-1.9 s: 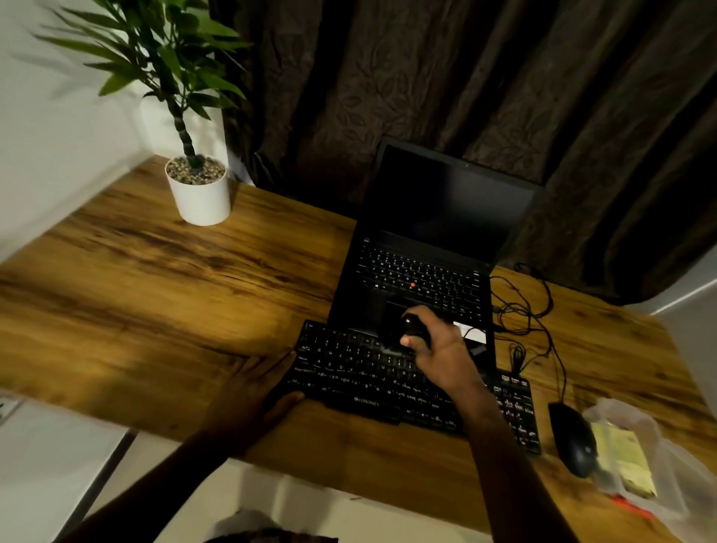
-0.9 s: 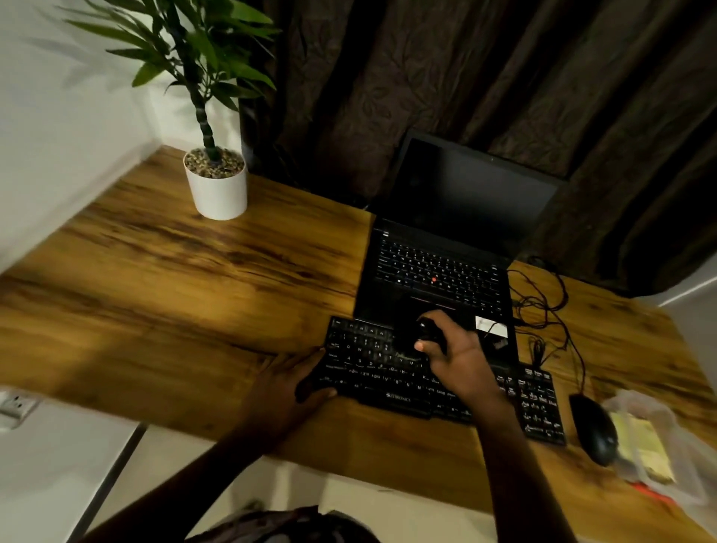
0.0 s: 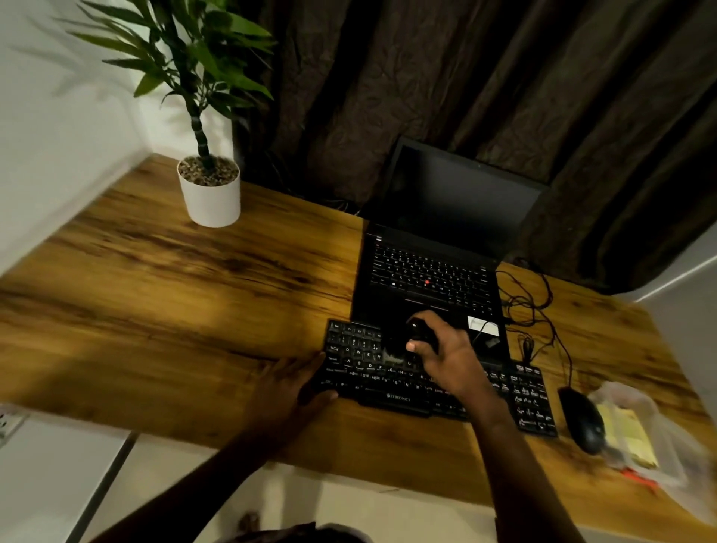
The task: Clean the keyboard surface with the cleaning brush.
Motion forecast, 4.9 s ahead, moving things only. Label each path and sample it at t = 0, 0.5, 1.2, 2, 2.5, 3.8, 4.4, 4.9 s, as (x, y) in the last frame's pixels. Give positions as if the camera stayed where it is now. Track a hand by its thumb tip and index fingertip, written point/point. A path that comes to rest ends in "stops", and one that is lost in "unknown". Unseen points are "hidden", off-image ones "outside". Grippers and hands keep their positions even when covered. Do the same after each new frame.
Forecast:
small black cleaning brush: (409, 336) (381, 328) (373, 329) (380, 333) (388, 336) (363, 340) (357, 343) (373, 342)
right hand: (406, 341)/(407, 321) (380, 335)/(378, 316) (372, 334)/(373, 316) (375, 338)/(376, 314) (386, 341)/(388, 318) (357, 346)/(361, 318) (353, 347)/(357, 320) (373, 348)/(373, 325)

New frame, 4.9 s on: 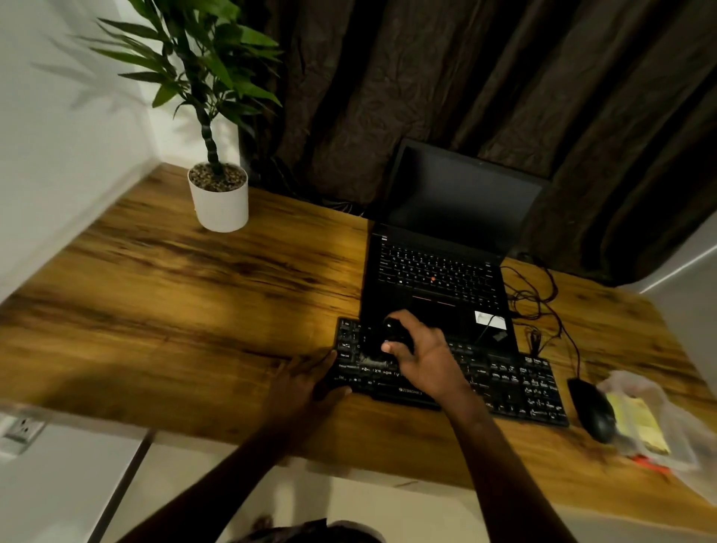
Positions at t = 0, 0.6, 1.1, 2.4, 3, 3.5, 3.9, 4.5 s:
small black cleaning brush: (384, 337) (397, 341) (424, 346) (479, 358) (499, 367) (482, 367) (469, 367) (445, 361)
right hand: (385, 343)/(384, 321) (401, 346)/(401, 327) (428, 350)/(428, 333) (479, 362)/(480, 343) (500, 372)/(501, 352) (481, 375)/(482, 353) (465, 376)/(464, 352) (443, 368)/(442, 341)

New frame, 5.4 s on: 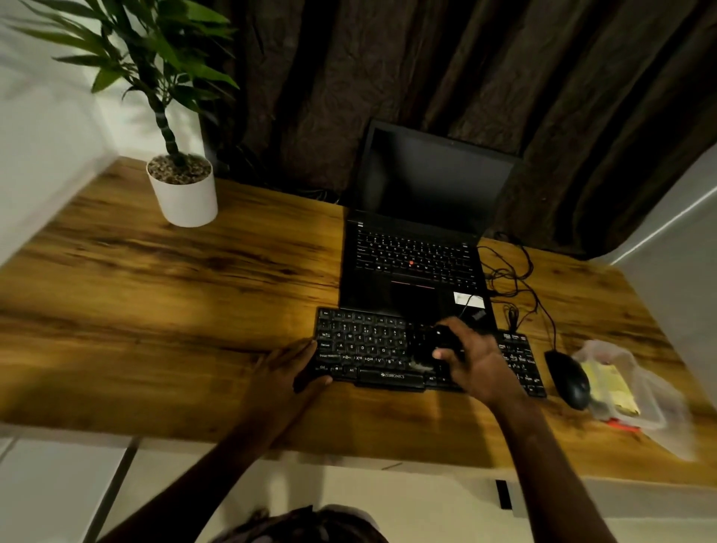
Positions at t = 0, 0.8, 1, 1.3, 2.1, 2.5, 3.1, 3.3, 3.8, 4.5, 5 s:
small black cleaning brush: (434, 344) (396, 341) (374, 339) (395, 341) (337, 337) (362, 337) (349, 337) (332, 343) (336, 345) (374, 345) (383, 350)
right hand: (431, 351)/(432, 326) (397, 348)/(394, 320) (370, 347)/(370, 322) (392, 349)/(391, 325) (338, 343)/(333, 317) (363, 345)/(361, 318) (346, 346)/(344, 324) (332, 350)/(329, 326) (336, 352)/(334, 329) (377, 350)/(376, 329) (385, 356)/(381, 327)

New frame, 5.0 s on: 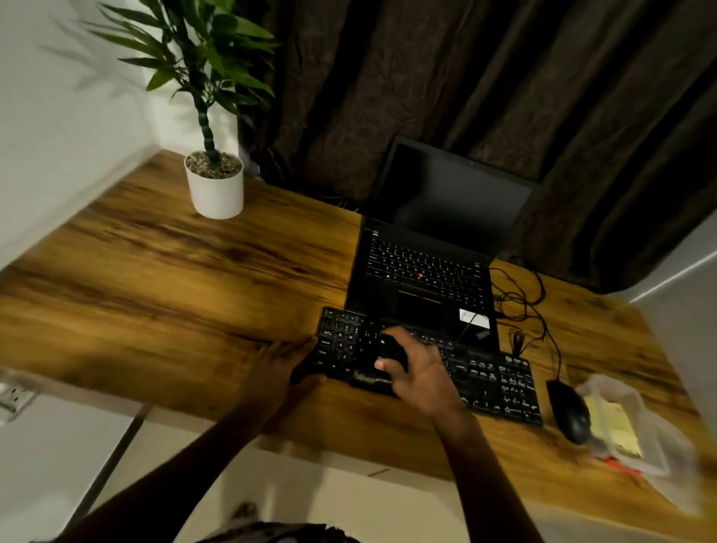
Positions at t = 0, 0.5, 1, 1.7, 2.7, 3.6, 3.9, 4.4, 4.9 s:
small black cleaning brush: (380, 354) (414, 359) (448, 368) (480, 380) (476, 378) (455, 338) (452, 341) (478, 330) (489, 340)
right hand: (381, 359)/(381, 332) (416, 365)/(413, 341) (447, 375)/(446, 351) (479, 387)/(482, 362) (476, 388)/(477, 362) (457, 342)/(459, 321) (452, 346)/(453, 323) (483, 336)/(483, 318) (493, 346)/(493, 324)

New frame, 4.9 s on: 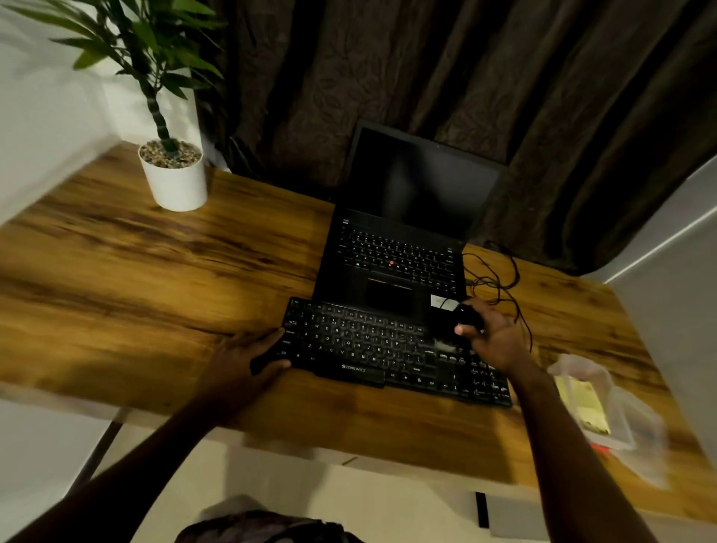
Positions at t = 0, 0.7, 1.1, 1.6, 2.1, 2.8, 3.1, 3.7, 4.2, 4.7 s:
small black cleaning brush: (456, 324) (464, 330) (453, 326) (457, 331) (469, 336) (455, 337) (486, 356) (479, 363) (489, 369) (481, 342)
left hand: (286, 362)/(280, 325) (289, 362)/(281, 330) (285, 363)/(280, 329) (285, 363)/(280, 326) (289, 362)/(281, 331) (288, 363)/(280, 329) (285, 361)/(281, 327) (285, 363)/(281, 329) (288, 358)/(281, 333) (291, 345)/(280, 334)
right hand: (460, 329)/(460, 308) (468, 336)/(470, 314) (460, 334)/(461, 311) (462, 339)/(462, 313) (467, 344)/(467, 317) (457, 344)/(458, 320) (485, 363)/(484, 337) (478, 370)/(481, 339) (487, 375)/(493, 352) (484, 347)/(485, 329)

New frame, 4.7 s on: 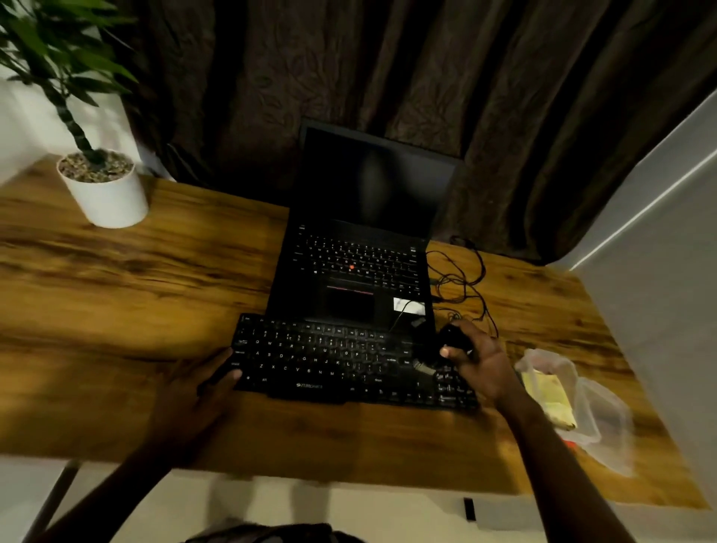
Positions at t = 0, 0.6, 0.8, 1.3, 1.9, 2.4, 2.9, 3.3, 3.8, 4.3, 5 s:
small black cleaning brush: (441, 346) (466, 322) (454, 322) (469, 324) (469, 332) (467, 335) (479, 337) (477, 340) (474, 344) (471, 347) (486, 348)
left hand: (236, 369)/(230, 355) (262, 380)/(231, 359) stops
right hand: (445, 351)/(445, 332) (466, 324)/(463, 300) (450, 327)/(446, 302) (471, 330)/(465, 305) (466, 339)/(461, 315) (467, 339)/(460, 312) (481, 343)/(474, 317) (479, 344)/(472, 319) (473, 354)/(466, 327) (471, 353)/(463, 325) (486, 354)/(481, 324)

